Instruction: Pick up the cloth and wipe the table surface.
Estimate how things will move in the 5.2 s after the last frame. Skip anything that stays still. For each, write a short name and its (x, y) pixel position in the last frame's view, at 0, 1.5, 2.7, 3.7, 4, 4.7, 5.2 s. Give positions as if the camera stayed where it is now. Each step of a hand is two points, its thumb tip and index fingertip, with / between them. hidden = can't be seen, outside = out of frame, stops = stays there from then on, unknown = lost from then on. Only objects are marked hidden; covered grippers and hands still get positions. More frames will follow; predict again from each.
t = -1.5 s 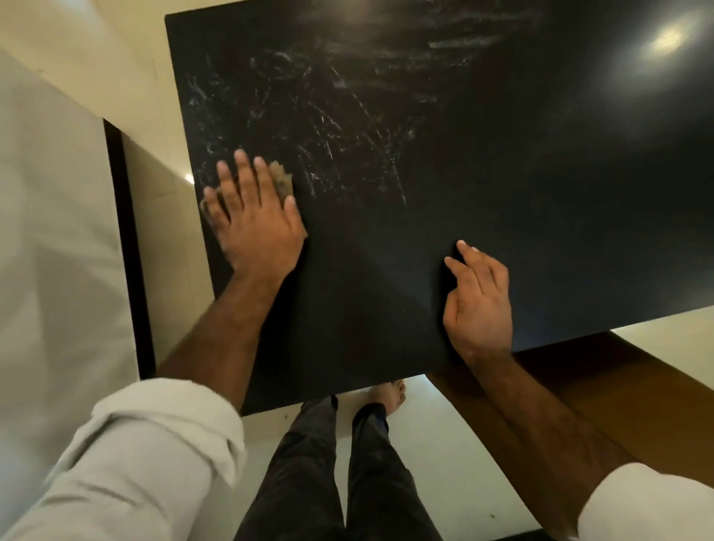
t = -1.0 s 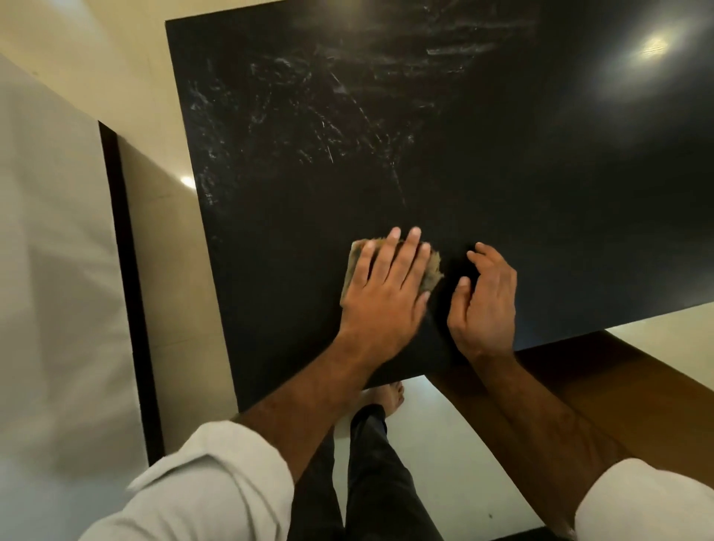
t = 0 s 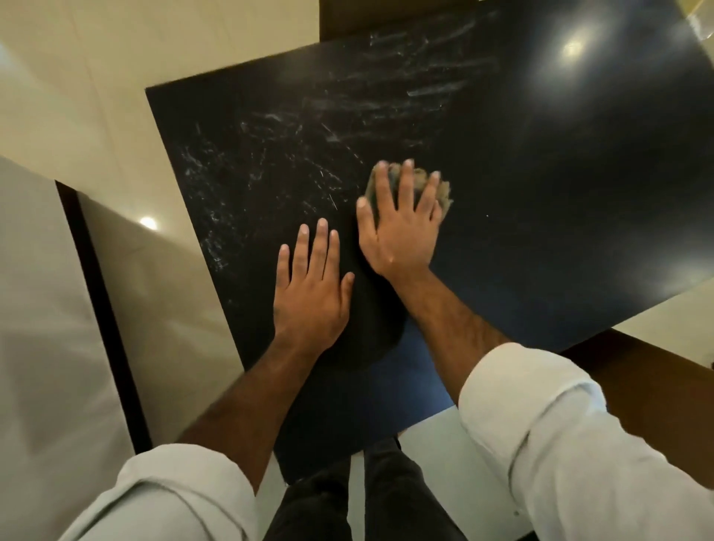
brown-grey folded cloth: (407, 199) (418, 130) (436, 149) (390, 186) (343, 224) (333, 246) (325, 159)
left hand: (347, 272)/(326, 230) (362, 191)/(334, 154) (318, 221)/(283, 188) (292, 225)/(269, 183) (273, 248)/(245, 212) (362, 276)/(357, 225) (356, 181)/(350, 138)
right hand: (364, 202)/(387, 168) (386, 140)/(406, 101) (403, 159)/(426, 122) (355, 195)/(375, 158) (359, 202)/(366, 159) (425, 224)/(426, 204) (410, 223)/(417, 204)

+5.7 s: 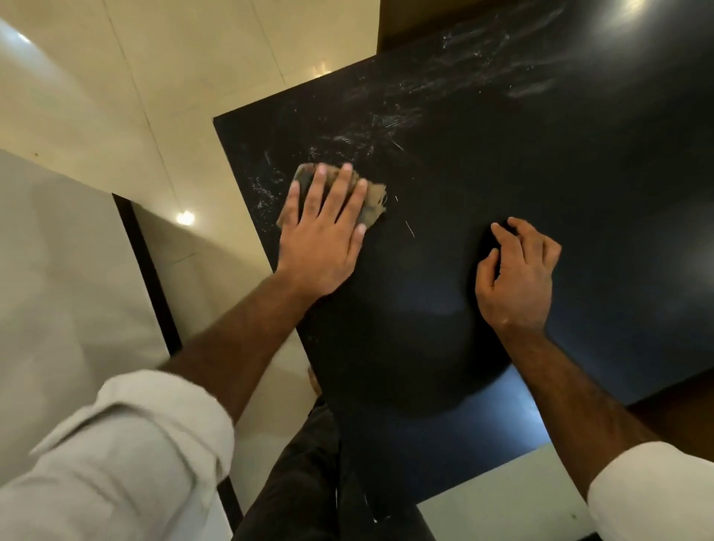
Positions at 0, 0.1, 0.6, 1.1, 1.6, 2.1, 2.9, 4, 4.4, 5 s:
brown-grey folded cloth: (331, 201) (358, 177) (314, 291) (362, 278) (341, 197) (327, 222) (433, 188) (472, 172) (525, 185) (577, 133)
left hand: (362, 224)/(356, 175) (388, 201)/(384, 154) (342, 320)/(339, 271) (388, 313)/(394, 262) (371, 209)/(364, 163) (343, 259)/(360, 210) (448, 199)/(465, 151) (431, 143)/(444, 108) (431, 147)/(444, 110) (476, 112)/(489, 69)
right hand: (495, 251)/(500, 228) (495, 251)/(501, 228) (495, 254)/(499, 231) (495, 254)/(501, 231) (496, 254)/(501, 231) (492, 254)/(501, 228) (479, 222)/(519, 201) (441, 159)/(489, 136) (491, 166)/(542, 158) (538, 118)/(585, 104)

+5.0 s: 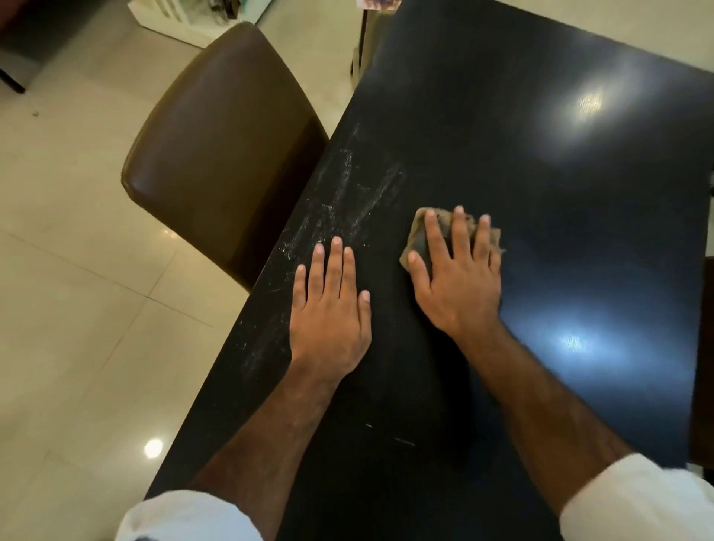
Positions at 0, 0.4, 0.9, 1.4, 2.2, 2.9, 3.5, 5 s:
brown-grey folded cloth: (452, 243) (385, 208) (351, 145) (389, 125) (435, 210) (472, 363) (391, 368) (431, 419)
left hand: (364, 288)/(342, 246) (364, 287)/(344, 247) (363, 288)/(343, 249) (354, 309)/(320, 274) (344, 345)/(270, 309) (325, 378)/(279, 332) (312, 385)/(276, 339) (310, 485)/(264, 440)
right hand: (414, 254)/(436, 215) (349, 222)/(364, 180) (313, 153)/(328, 117) (351, 127)/(376, 96) (398, 211)/(427, 178) (433, 372)/(463, 330) (349, 390)/(365, 333) (387, 440)/(406, 383)

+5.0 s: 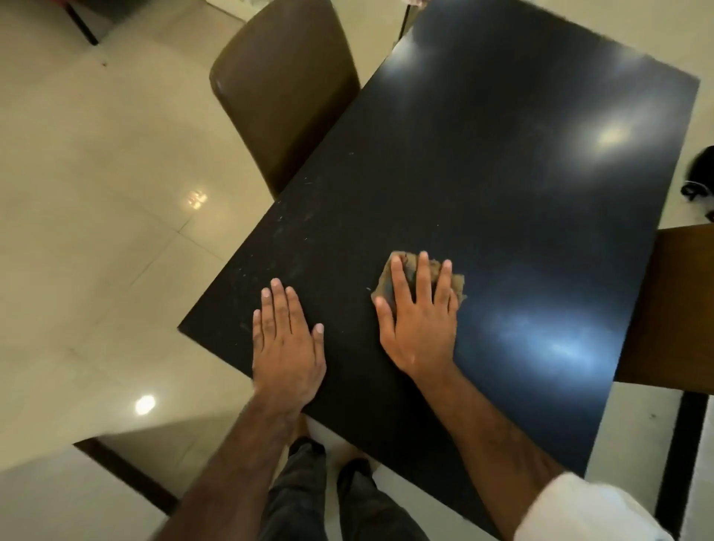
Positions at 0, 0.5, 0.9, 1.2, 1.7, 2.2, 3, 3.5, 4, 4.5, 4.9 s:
brown-grey folded cloth: (418, 287) (389, 339) (411, 212) (352, 251) (305, 177) (401, 278) (365, 259) (385, 377) (337, 361) (219, 313) (310, 276)
left hand: (317, 323)/(285, 288) (307, 327)/(283, 291) (304, 286)/(277, 251) (297, 290)/(273, 256) (286, 298)/(251, 267) (279, 308)/(247, 272) (281, 307)/(252, 273) (280, 331)/(249, 297) (381, 377)/(353, 327) (250, 315)/(226, 279) (346, 292)/(330, 248)
right hand: (382, 299)/(402, 259) (354, 362)/(368, 313) (375, 219)/(400, 191) (317, 273)/(331, 228) (269, 193)/(285, 156) (368, 293)/(393, 255) (333, 281)/(344, 235) (346, 395)/(371, 348) (414, 324)/(420, 295) (408, 317)/(420, 291) (420, 316)/(428, 289)

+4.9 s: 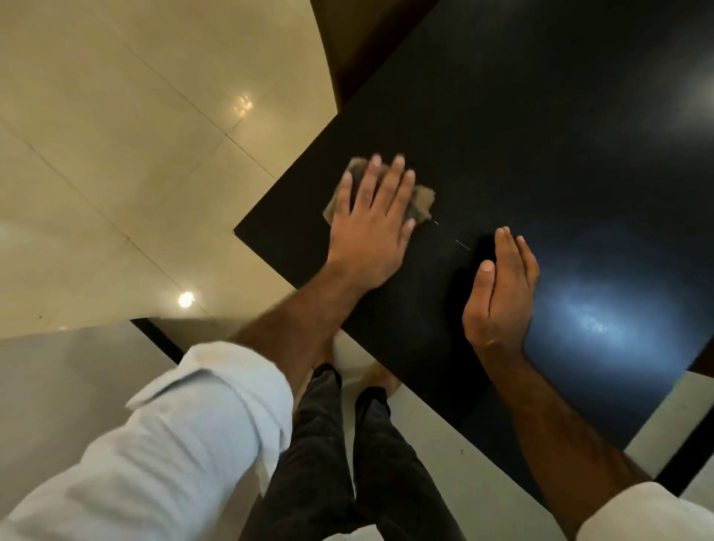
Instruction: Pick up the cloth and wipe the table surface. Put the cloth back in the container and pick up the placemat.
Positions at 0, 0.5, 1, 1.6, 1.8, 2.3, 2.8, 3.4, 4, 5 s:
brown-grey folded cloth: (377, 195) (343, 122) (461, 209) (479, 258) (454, 342) (490, 353) (534, 473) outside outside outside
left hand: (414, 220)/(405, 167) (380, 122)/(358, 81) (486, 245)/(500, 199) (504, 291)/(516, 240) (473, 383)/(497, 338) (515, 389)/(529, 339) (501, 512)/(592, 484) outside outside outside
right hand: (493, 260)/(507, 231) (512, 268)/(538, 237) (543, 277)/(571, 256) (565, 297)/(581, 264) (593, 335)/(600, 304) (617, 420)/(631, 387) (675, 516)/(681, 478) outside outside outside

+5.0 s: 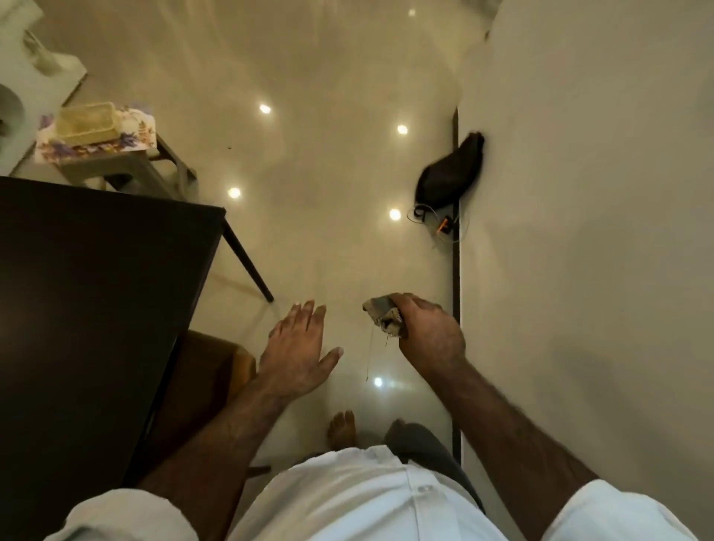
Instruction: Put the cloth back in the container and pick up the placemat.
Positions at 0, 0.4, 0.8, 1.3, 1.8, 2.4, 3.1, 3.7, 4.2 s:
brown-grey folded cloth: (386, 315) (357, 178) (280, 108) (178, 49) (96, 26) (55, 87) (68, 114) stops
left hand: (340, 343)/(320, 299) (319, 217)/(290, 191) (262, 152)/(230, 140) (170, 97)/(138, 96) (107, 71)/(74, 79) (79, 100)/(60, 114) (78, 112)/(77, 128) (84, 123)/(86, 132) (73, 117)/(79, 123)
right hand: (406, 328)/(393, 297) (376, 194)/(359, 171) (300, 120)/(282, 110) (195, 56)/(180, 50) (114, 31)/(101, 29) (68, 88)/(67, 88) (87, 121)/(79, 124) (87, 116)/(84, 120) (89, 98)/(85, 98)

